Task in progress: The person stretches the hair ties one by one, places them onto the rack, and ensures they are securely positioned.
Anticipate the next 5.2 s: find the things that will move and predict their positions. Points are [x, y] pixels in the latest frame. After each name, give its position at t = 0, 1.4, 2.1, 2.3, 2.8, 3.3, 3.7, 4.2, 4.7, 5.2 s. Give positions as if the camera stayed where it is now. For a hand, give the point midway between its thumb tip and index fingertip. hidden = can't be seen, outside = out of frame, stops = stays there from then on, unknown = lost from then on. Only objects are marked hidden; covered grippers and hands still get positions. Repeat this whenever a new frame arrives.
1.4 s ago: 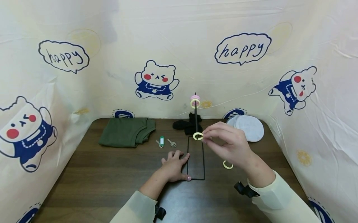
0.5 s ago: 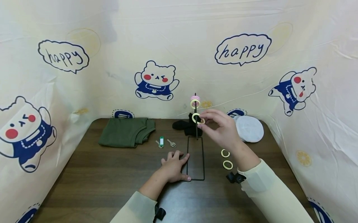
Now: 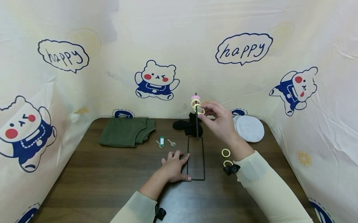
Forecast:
yellow hair tie: [226, 153] [226, 153] [226, 153] [226, 153] [226, 153] [227, 153] [225, 147] [218, 141] [210, 142] [206, 141]
right hand: [195, 113] [212, 127] [217, 143] [218, 147] [220, 152] [220, 151] [220, 146] [213, 142] [205, 143] [202, 143]

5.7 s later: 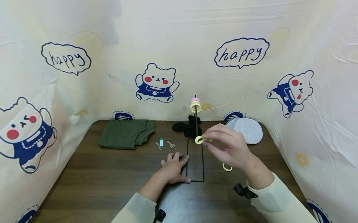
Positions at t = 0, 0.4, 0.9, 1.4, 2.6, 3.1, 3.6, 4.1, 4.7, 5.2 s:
yellow hair tie: [201, 140] [198, 137] [200, 127] [199, 116] [195, 111] stops
right hand: [197, 141] [194, 139] [195, 129] [194, 119] [200, 121] [207, 132] [213, 142] [216, 151] [221, 162] [221, 166]

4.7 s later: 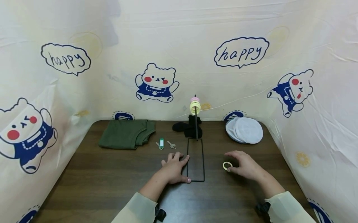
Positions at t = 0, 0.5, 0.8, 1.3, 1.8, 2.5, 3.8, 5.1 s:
yellow hair tie: [228, 166] [227, 166] [227, 165] [223, 163] [218, 157] [209, 147] [201, 141] [197, 115]
right hand: [221, 162] [221, 165] [220, 165] [216, 163] [211, 158] [205, 150] [199, 145] [193, 119]

